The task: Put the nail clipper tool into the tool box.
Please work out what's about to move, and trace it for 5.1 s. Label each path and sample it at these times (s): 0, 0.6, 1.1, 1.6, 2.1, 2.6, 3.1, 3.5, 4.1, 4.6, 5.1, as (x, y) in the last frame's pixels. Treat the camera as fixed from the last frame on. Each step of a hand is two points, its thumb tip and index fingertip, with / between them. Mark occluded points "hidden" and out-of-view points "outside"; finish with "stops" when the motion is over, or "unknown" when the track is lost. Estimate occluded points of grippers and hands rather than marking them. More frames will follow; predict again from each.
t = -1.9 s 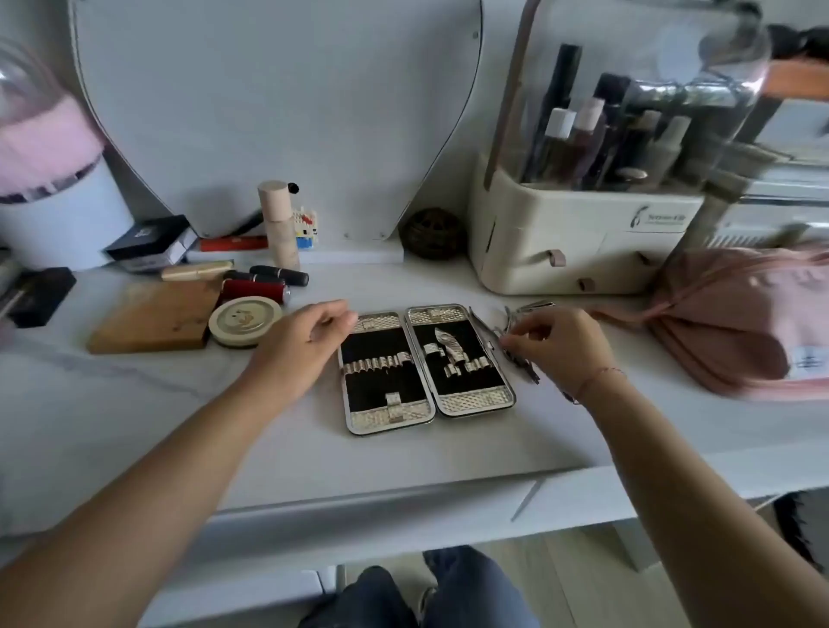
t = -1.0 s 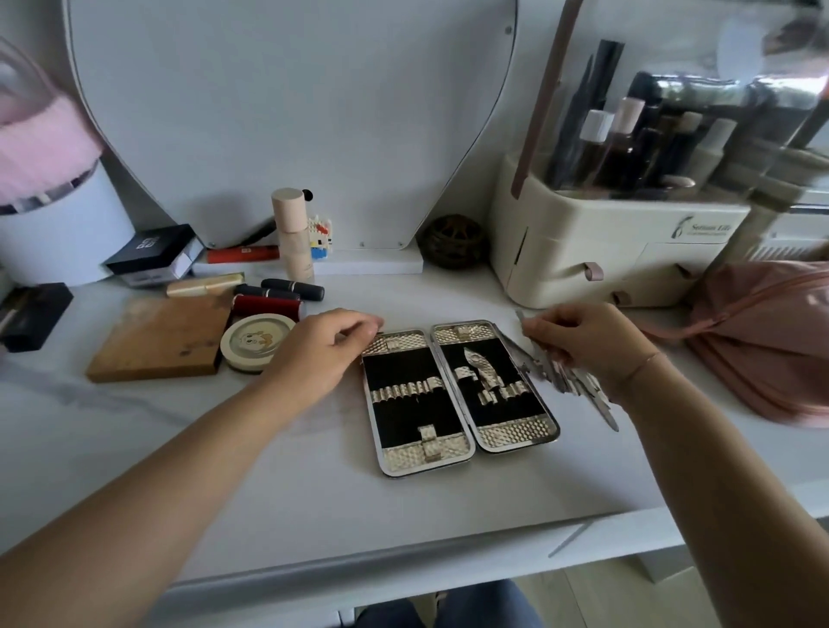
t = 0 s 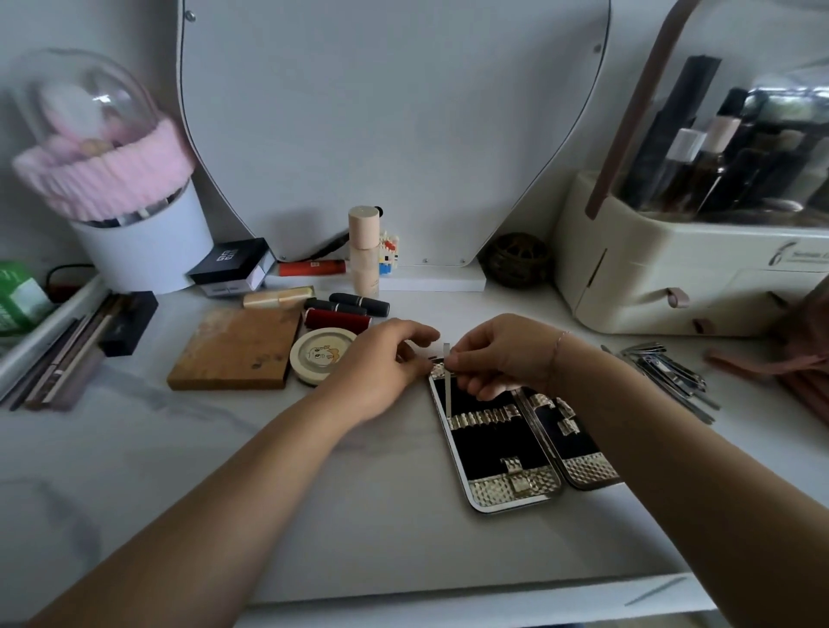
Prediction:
slim metal cuticle pusher: (448, 382) (454, 402) (453, 402) (456, 414) (457, 415) (465, 437) (469, 445) (452, 432) stops
left hand: (436, 357)/(441, 330) (440, 364)/(442, 358) (437, 362)/(441, 361) (437, 362)/(442, 360) (437, 362)/(441, 359) (439, 361)/(441, 357) (444, 368)/(444, 361) (441, 366)/(443, 363) (431, 356)/(432, 356) (430, 356)/(431, 356) (430, 356)/(442, 350)
right hand: (445, 363)/(449, 370) (442, 381)/(455, 387) (463, 371)/(447, 362) (483, 398)/(440, 385) (481, 404)/(436, 382) (499, 416)/(448, 405) (494, 439)/(449, 412) (625, 354)/(612, 349) (625, 383)/(640, 394) (642, 382)/(670, 411) (629, 368)/(637, 384)

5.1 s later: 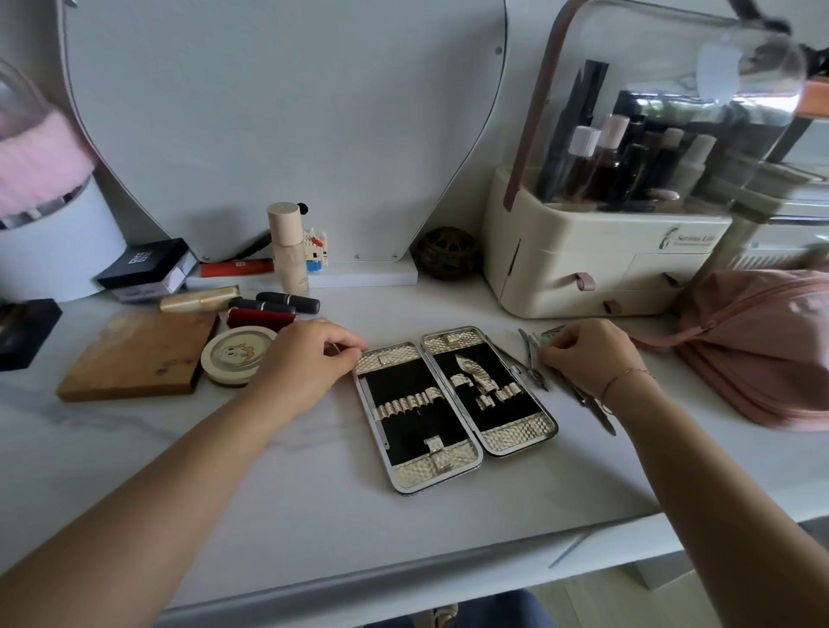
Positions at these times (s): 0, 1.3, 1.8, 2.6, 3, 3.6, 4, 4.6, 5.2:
open manicure case: (452, 405) (455, 405) (454, 407) (457, 418) (457, 418) (454, 422) stops
metal tweezers: hidden (466, 345) (402, 359) (407, 387) (406, 395) (409, 406) stops
flat metal nail file: (598, 413) (598, 413) (598, 413) (598, 413) (598, 413) (598, 413) (598, 413) (594, 393) (588, 378)
right hand: (546, 349)/(553, 363) (455, 327)/(447, 324) (384, 342)/(395, 348) (383, 373)/(405, 351) (419, 387)/(383, 361) (459, 371)/(441, 336) (561, 369)/(571, 365) (563, 352)/(576, 369) (566, 365)/(575, 362)

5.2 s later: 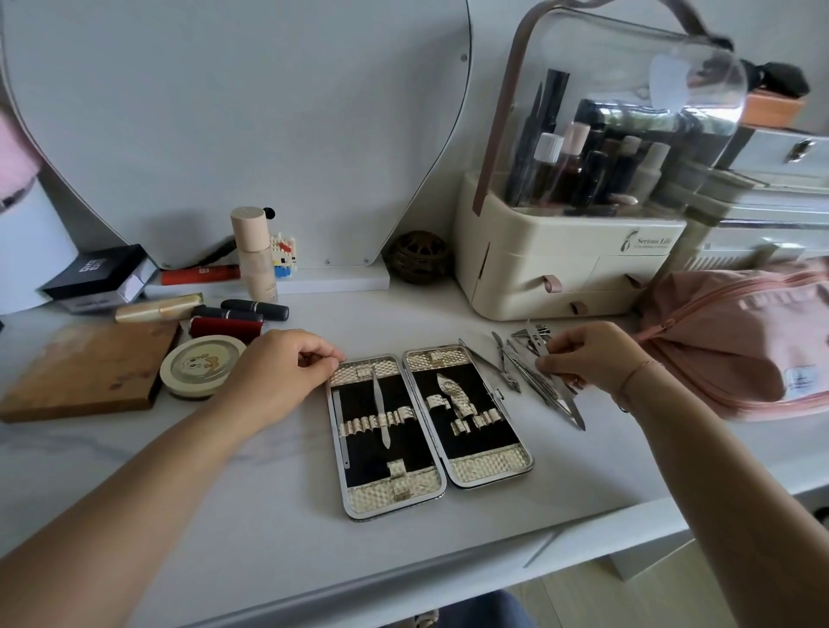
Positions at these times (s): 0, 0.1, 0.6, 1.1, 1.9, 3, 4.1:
flat metal nail file: (557, 378) (555, 375) (469, 362) (399, 363) (401, 393) (410, 439) (410, 439)
thin curved metal pick: hidden hidden hidden hidden hidden (543, 358) (398, 354)
right hand: (536, 366)/(545, 363) (534, 357)/(544, 364) (465, 332)/(460, 336) (393, 335)/(400, 343) (383, 337)/(386, 343) (500, 335)/(502, 331) (394, 355)/(393, 354)

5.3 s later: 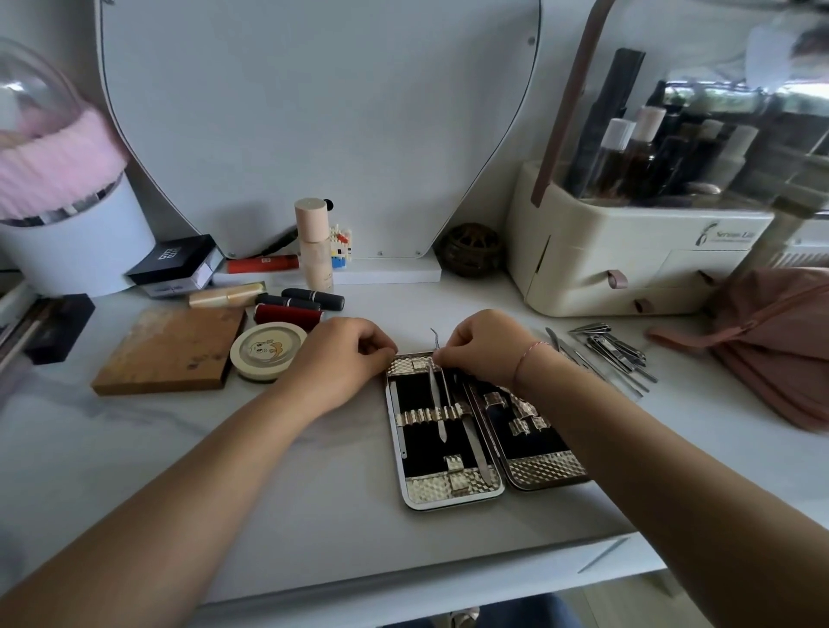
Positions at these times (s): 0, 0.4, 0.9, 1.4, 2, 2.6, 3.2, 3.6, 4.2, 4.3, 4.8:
thin curved metal pick: (444, 372) (446, 374) (443, 382) (447, 387) (450, 391) (449, 393) (450, 403) (453, 414) (453, 421) stops
right hand: (432, 355)/(449, 365) (436, 356)/(454, 364) (429, 335)/(444, 338) (433, 341)/(436, 347) (438, 348)/(438, 342) (449, 351)/(432, 347) (476, 369)/(435, 370) (491, 384)/(436, 385) (546, 357)/(539, 341) (580, 358)/(586, 355) (562, 354)/(580, 360)

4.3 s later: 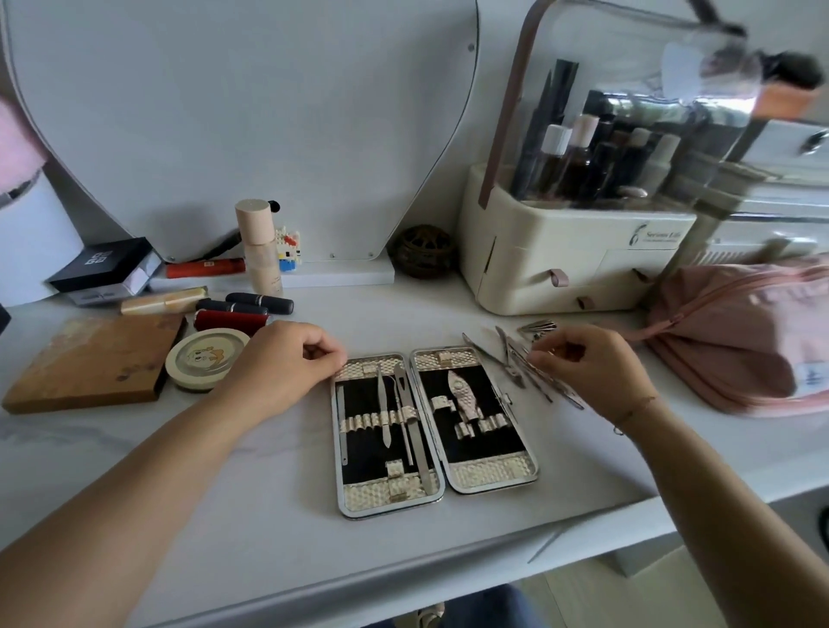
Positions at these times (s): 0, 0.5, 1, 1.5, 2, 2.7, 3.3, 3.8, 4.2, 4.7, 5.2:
thin metal ear pick: hidden hidden hidden (539, 347) (548, 359) (484, 382) (482, 392) (483, 410) (491, 431) stops
right hand: (526, 355)/(532, 351) (510, 351)/(527, 356) (534, 358)/(538, 365) (539, 346)/(542, 360) (534, 345)/(540, 360) (472, 360)/(479, 373) (470, 363)/(477, 376) (471, 383)/(485, 397) (479, 399)/(490, 412) (531, 355)/(539, 359) (535, 348)/(539, 348)

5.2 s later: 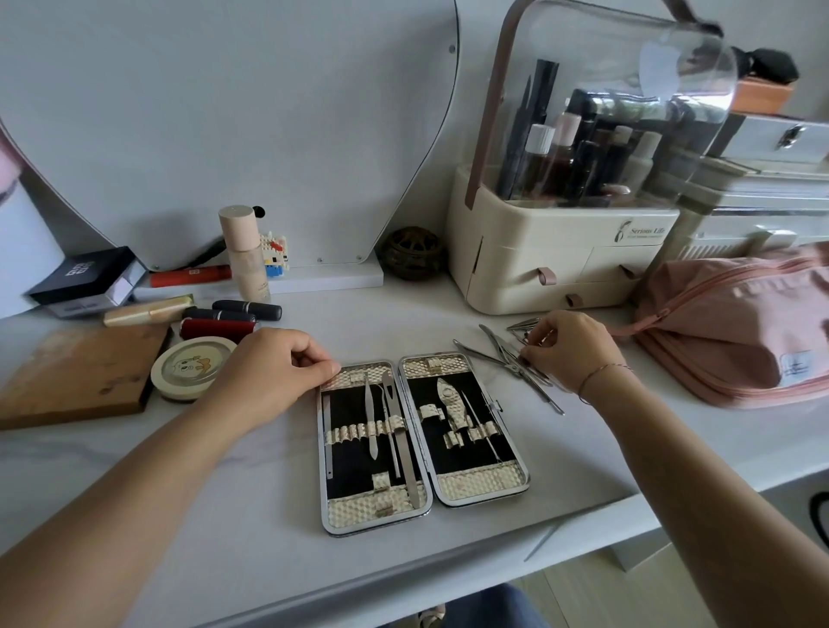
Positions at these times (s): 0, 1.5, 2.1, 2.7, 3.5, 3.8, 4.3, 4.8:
large nail clipper: hidden (530, 344) (435, 367) (427, 377) (434, 431) stops
right hand: (525, 347)/(529, 347) (523, 347)/(535, 353) (436, 339)/(430, 325) (424, 347)/(416, 338) (526, 330)/(524, 325) (513, 359)/(525, 358) (514, 342)/(518, 347) (512, 344)/(530, 357)

